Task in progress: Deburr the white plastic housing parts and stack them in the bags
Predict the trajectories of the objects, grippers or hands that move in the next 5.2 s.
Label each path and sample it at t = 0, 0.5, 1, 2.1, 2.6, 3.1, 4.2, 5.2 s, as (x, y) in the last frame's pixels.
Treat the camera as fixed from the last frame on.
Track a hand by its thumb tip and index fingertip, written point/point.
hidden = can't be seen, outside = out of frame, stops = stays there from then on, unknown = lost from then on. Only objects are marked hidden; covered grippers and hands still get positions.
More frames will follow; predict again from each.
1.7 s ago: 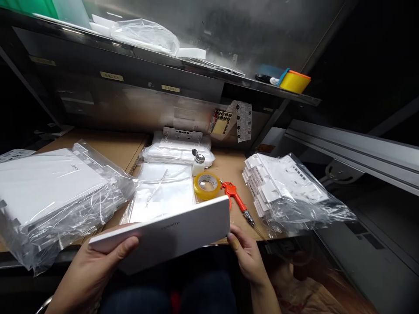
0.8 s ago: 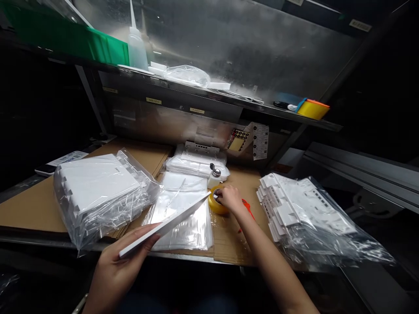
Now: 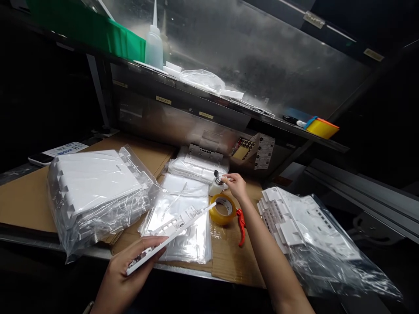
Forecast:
white plastic housing: (172, 234) (172, 234) (173, 225) (177, 229) (172, 241) (178, 243) (185, 238) (211, 238)
small white wipe: (221, 180) (221, 180) (221, 178) (166, 255) (255, 200) (253, 218) (185, 250) (278, 228)
left hand: (163, 251)/(165, 242) (163, 249)/(167, 241) (162, 242)/(165, 236) (166, 251)/(178, 244) (155, 252)/(155, 245) (160, 256)/(164, 254) (169, 255)/(184, 249) (134, 229)/(163, 208)
right hand: (223, 177)/(224, 176) (222, 178)/(222, 179) (221, 180)/(219, 180) (176, 252)/(171, 249) (256, 202)/(255, 201) (255, 221)/(253, 218) (193, 248)/(191, 247) (280, 227)/(270, 227)

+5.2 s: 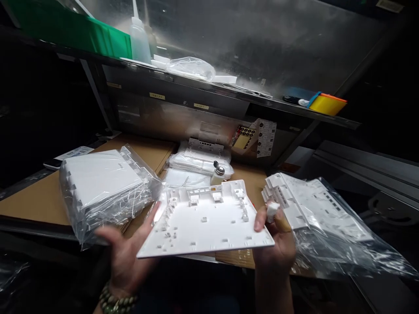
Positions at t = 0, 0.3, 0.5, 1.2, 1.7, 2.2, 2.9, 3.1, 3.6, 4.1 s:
white plastic housing: (206, 222) (203, 222) (190, 216) (186, 218) (188, 216) (164, 222) (171, 242) (173, 244) (192, 247) (192, 250)
small white wipe: (272, 209) (260, 222) (253, 214) (145, 264) (157, 261) (225, 229) (232, 198) (236, 200) (199, 203) (198, 197)
left hand: (131, 217)/(162, 199) (165, 218)/(181, 201) (160, 222)/(176, 196) (169, 222)/(164, 189) (164, 227)/(163, 188) (130, 226)/(131, 198) (121, 242)/(127, 213) (130, 246)/(140, 214) (174, 274)/(168, 213) (166, 271)/(165, 209)
right hand: (275, 209)/(265, 210) (262, 220)/(255, 219) (250, 219)/(251, 212) (166, 262)/(152, 258) (174, 257)/(163, 253) (234, 233)/(227, 227) (239, 202)/(235, 195) (240, 203)/(238, 196) (207, 208)/(201, 200) (207, 198)/(201, 193)

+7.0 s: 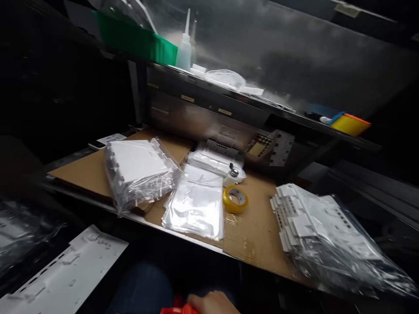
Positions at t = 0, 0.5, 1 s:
red air blow gun: (180, 310) (256, 214) (260, 220)
right hand: outside (259, 210)/(262, 207) (283, 274)/(266, 264)

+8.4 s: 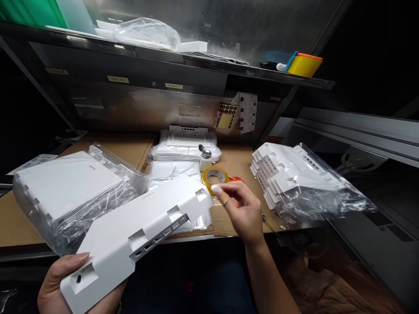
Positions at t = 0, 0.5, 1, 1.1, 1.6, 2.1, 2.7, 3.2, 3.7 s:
white plastic housing: hidden hidden (142, 235) (148, 231) (170, 218) (167, 223) (167, 219) (166, 222) hidden
small white wipe: (216, 188) (203, 202) (245, 190) (244, 194) (194, 225) (169, 229) (146, 250) (123, 271) (128, 267)
right hand: (218, 189)/(216, 186) (209, 205)/(205, 200) (243, 196)/(247, 186) (243, 200)/(246, 189) (198, 232)/(195, 224) (174, 235)/(168, 235) (157, 251)/(149, 246) (137, 276)/(124, 268) (143, 271)/(128, 268)

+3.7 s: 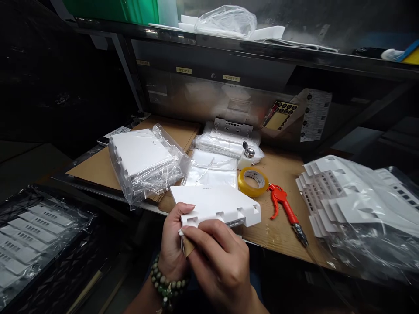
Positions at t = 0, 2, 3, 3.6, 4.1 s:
white plastic housing: hidden (221, 216) (232, 208) (214, 193) (209, 192)
small white wipe: (181, 232) (301, 214) (315, 225) (218, 226) (203, 232)
right hand: (192, 241)/(182, 233) (303, 216)/(298, 211) (321, 226)/(311, 219) (228, 230)/(221, 223) (209, 238)/(202, 230)

